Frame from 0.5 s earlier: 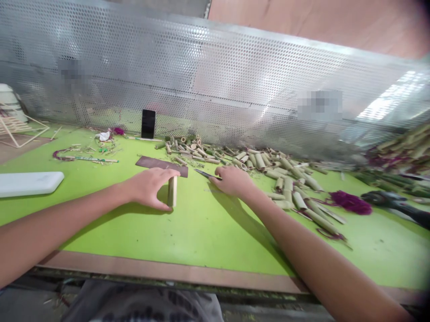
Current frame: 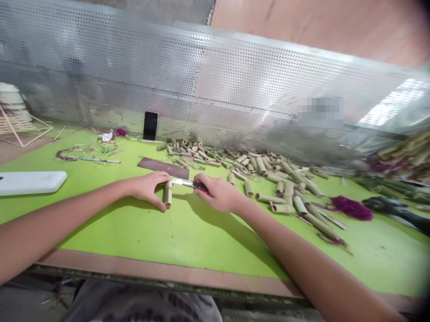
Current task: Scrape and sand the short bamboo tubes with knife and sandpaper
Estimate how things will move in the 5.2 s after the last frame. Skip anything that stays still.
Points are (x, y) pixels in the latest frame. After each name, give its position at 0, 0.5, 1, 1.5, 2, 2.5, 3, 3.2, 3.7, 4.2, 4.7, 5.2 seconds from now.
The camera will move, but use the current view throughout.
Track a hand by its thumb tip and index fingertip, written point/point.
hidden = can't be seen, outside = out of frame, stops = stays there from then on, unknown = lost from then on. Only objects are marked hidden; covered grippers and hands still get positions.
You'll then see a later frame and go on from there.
short green bamboo tube: (168, 194) (170, 199) (168, 201) (168, 199) (168, 199) (167, 198) (166, 198) (167, 198) (162, 201) (162, 210) (169, 198) (174, 193)
red-handled knife: (191, 184) (182, 190) (180, 192) (180, 191) (181, 190) (180, 190) (179, 190) (180, 191) (173, 202) (171, 210) (181, 191) (188, 188)
left hand: (166, 212)/(173, 181) (168, 214)/(178, 185) (164, 216)/(177, 187) (163, 214)/(177, 186) (163, 214)/(176, 186) (162, 213)/(176, 186) (162, 213)/(175, 185) (162, 212)/(175, 185) (170, 180)/(162, 190) (174, 195)/(161, 198) (173, 182)/(161, 187) (172, 188)/(155, 193)
right hand: (196, 190)/(195, 186) (184, 194)/(182, 191) (184, 199)/(181, 196) (182, 199)/(181, 198) (181, 198)/(179, 196) (181, 200)/(179, 198) (180, 200)/(179, 198) (180, 200)/(179, 199) (177, 206)/(177, 204) (174, 209)/(177, 210) (185, 194)/(186, 197) (190, 190)/(192, 192)

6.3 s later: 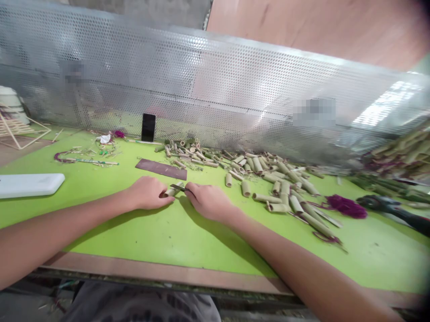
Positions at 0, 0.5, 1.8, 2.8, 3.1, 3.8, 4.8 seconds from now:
red-handled knife: (183, 189) (185, 181) (184, 184) (180, 190) (181, 188) (187, 181) (183, 187)

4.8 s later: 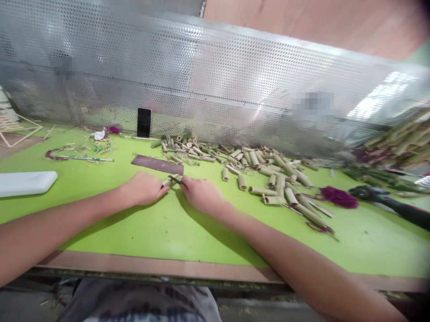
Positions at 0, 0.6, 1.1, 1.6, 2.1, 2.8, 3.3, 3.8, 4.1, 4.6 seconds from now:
red-handled knife: (180, 182) (178, 185) (186, 175) (185, 176) (185, 180) (177, 185) (181, 181) (182, 177) (183, 178) (177, 184)

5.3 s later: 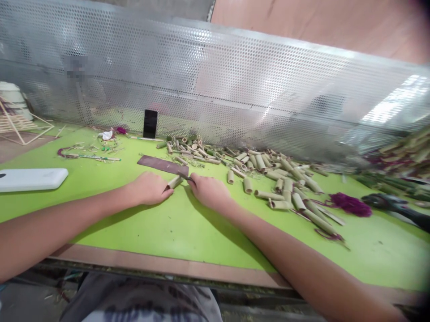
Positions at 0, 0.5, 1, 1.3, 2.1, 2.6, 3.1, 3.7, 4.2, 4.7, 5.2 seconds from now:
short green bamboo tube: (173, 183) (175, 185) (160, 178) (163, 177) (174, 197) stops
red-handled knife: (188, 179) (191, 182) (186, 188) (187, 184) (185, 198) (194, 195) (183, 197) (183, 191) stops
left hand: (174, 191)/(160, 195) (173, 192)/(159, 196) (165, 184)/(160, 183) (168, 179)/(167, 178) (184, 216)/(176, 193) (173, 211)/(184, 185) (177, 180)/(178, 180) (184, 189)/(185, 187) (185, 188)/(185, 183) (184, 188)/(185, 185) (181, 188)/(185, 185)
right hand: (188, 184)/(191, 187) (195, 183)/(197, 186) (189, 192)/(194, 197) (189, 188)/(192, 189) (181, 201)/(185, 204) (188, 201)/(190, 196) (185, 197)/(188, 199) (182, 193)/(179, 188) (181, 194)/(181, 195) stops

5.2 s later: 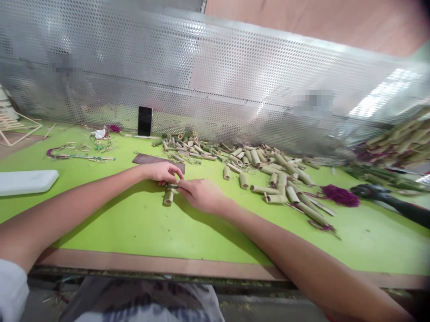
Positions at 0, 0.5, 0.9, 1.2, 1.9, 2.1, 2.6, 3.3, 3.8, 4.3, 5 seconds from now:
red-handled knife: (177, 187) (174, 197) (175, 188) (175, 188) (174, 192) (174, 195) (172, 195) (174, 190) (173, 195) (173, 197) (176, 187)
right hand: (177, 189)/(177, 191) (175, 193)/(174, 193) (176, 190)/(173, 188) (175, 190)/(173, 189) (176, 195)/(175, 196) (176, 196)/(177, 199) (172, 195)/(171, 193) (175, 190)/(175, 190) (173, 197)/(175, 198) (174, 199)/(176, 201) (178, 191)/(178, 191)

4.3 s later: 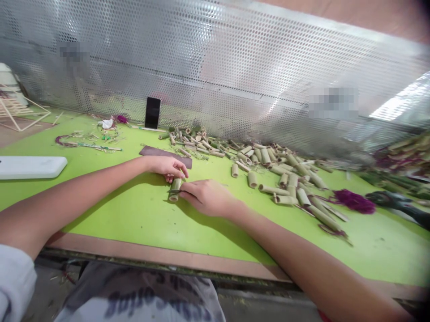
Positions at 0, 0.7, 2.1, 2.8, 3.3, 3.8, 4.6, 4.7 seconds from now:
red-handled knife: (179, 191) (183, 182) (179, 190) (183, 179) (180, 189) (180, 185) (183, 177) (181, 187)
right hand: (181, 194)/(183, 196) (185, 186)/(184, 186) (179, 187)/(180, 187) (182, 185)/(181, 185) (182, 185)/(182, 186) (182, 183)/(183, 184) (184, 181)/(183, 182) (182, 184)/(180, 184)

